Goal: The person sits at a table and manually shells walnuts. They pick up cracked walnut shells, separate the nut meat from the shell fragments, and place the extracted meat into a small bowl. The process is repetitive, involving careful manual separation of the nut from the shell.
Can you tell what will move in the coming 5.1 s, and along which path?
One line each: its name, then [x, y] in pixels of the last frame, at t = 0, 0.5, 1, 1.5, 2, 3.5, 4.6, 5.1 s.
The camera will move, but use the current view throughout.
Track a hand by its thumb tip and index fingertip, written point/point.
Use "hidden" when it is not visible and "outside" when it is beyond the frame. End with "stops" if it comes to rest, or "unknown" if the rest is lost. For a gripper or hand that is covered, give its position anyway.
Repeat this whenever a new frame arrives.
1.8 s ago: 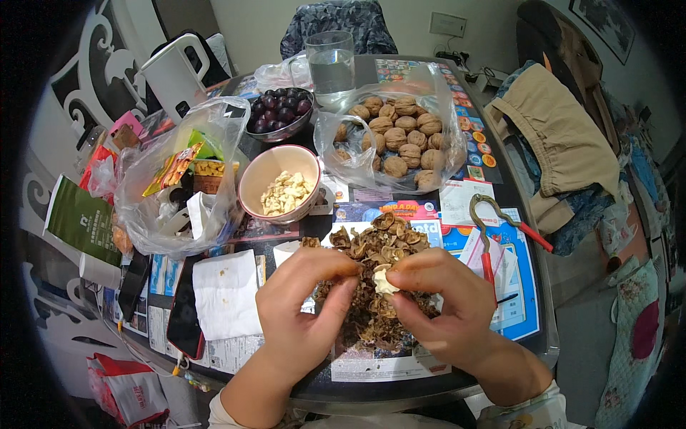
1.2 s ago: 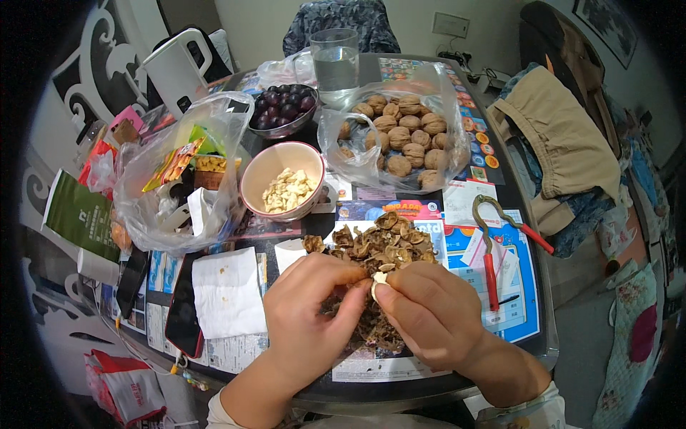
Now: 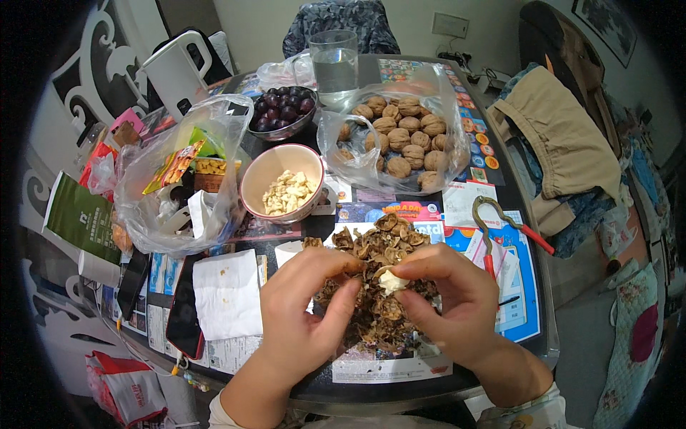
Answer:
left hand: [355, 280]/[350, 272] [362, 293]/[360, 281] [357, 282]/[351, 272] [365, 286]/[357, 275] [369, 288]/[359, 280] [367, 296]/[362, 282] [367, 290]/[365, 276] [365, 296]/[364, 284]
right hand: [397, 296]/[399, 271] [389, 303]/[391, 283] [395, 303]/[389, 281] [393, 300]/[389, 273] [392, 296]/[395, 276] [402, 278]/[396, 279] [404, 280]/[395, 282] [393, 289]/[395, 287]

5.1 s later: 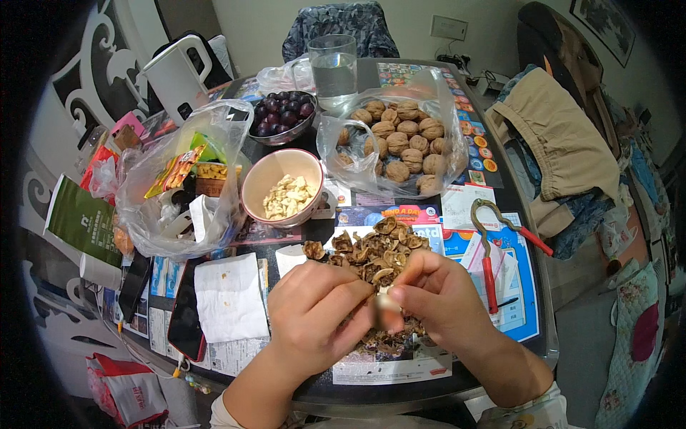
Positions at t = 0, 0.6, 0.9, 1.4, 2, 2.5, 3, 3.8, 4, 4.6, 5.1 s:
pale walnut kernel: [386, 297] [389, 297] [390, 301] [389, 300] [387, 299] [388, 297] [385, 299] [374, 313] [378, 300] [392, 304] [390, 311]
left hand: [365, 299]/[363, 287] [370, 298]/[363, 287] [369, 304]/[366, 289] [357, 286]/[358, 276] [367, 295]/[366, 283] [366, 297]/[368, 282] [362, 295]/[366, 281] [357, 284]/[351, 271] [350, 288]/[345, 285] [368, 307]/[368, 293] [368, 312]/[372, 300]
right hand: [392, 292]/[394, 290] [394, 290]/[397, 288] [396, 290]/[398, 293] [398, 291]/[398, 289] [394, 293]/[396, 288] [394, 292]/[399, 287] [392, 294]/[396, 289] [384, 321]/[387, 302] [389, 310]/[390, 290] [400, 286]/[392, 292] [397, 306]/[393, 298]

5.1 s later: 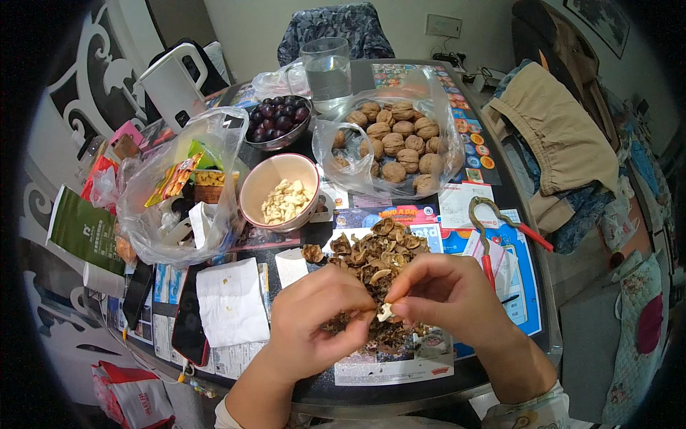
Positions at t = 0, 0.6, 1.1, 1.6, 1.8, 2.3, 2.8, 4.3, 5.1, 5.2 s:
pale walnut kernel: [386, 312] [393, 305] [395, 304] [390, 307] [389, 314] [390, 315] [390, 314] [391, 311] [377, 298] [374, 299]
left hand: [365, 314]/[368, 302] [369, 313]/[365, 301] [369, 316]/[376, 301] [370, 320]/[375, 308] [371, 320]/[374, 309] [384, 325]/[374, 307] [381, 320]/[375, 308] [377, 316]/[373, 302] [367, 307]/[364, 287] [364, 302]/[361, 285]
right hand: [392, 307]/[389, 299] [400, 291]/[390, 284] [396, 287]/[391, 285] [395, 295]/[394, 283] [394, 304]/[397, 288] [395, 306]/[398, 289] [395, 318]/[398, 299] [393, 297]/[393, 287] [391, 287]/[381, 286] [387, 304]/[379, 291]

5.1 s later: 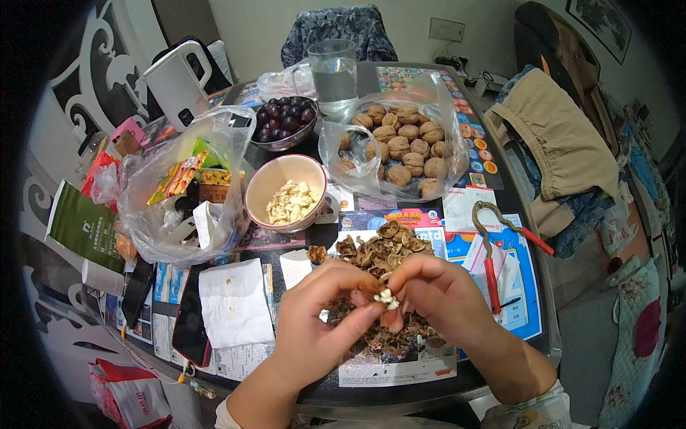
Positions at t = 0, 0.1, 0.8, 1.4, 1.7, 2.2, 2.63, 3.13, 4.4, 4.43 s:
left hand: [377, 308]/[374, 288] [374, 304]/[371, 286] [368, 299]/[366, 289] [364, 296]/[362, 286] [361, 296]/[355, 292] [371, 299]/[364, 287] [374, 297]/[366, 289] [360, 292]/[358, 282] [352, 289]/[348, 286] [351, 289]/[348, 286]
right hand: [401, 288]/[391, 287] [397, 305]/[388, 292] [388, 314]/[384, 278] [392, 307]/[391, 276] [394, 308]/[384, 278] [397, 300]/[376, 282] [395, 303]/[377, 278] [398, 297]/[378, 275] stops

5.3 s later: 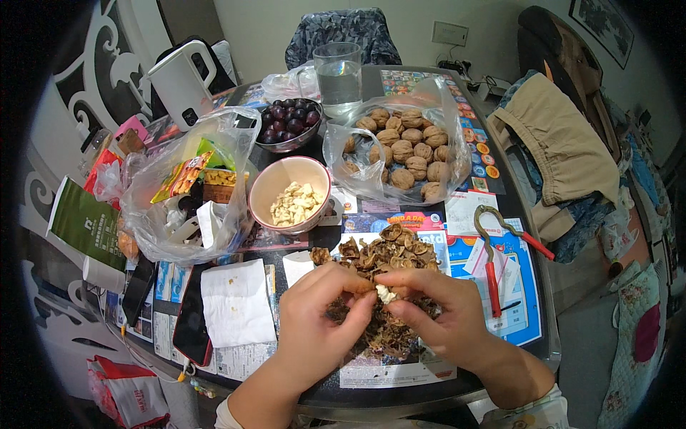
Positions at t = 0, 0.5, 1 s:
left hand: [369, 297]/[362, 291] [375, 305]/[368, 297] [360, 285]/[360, 284]
right hand: [393, 306]/[383, 272] [399, 296]/[381, 268] [399, 303]/[372, 279]

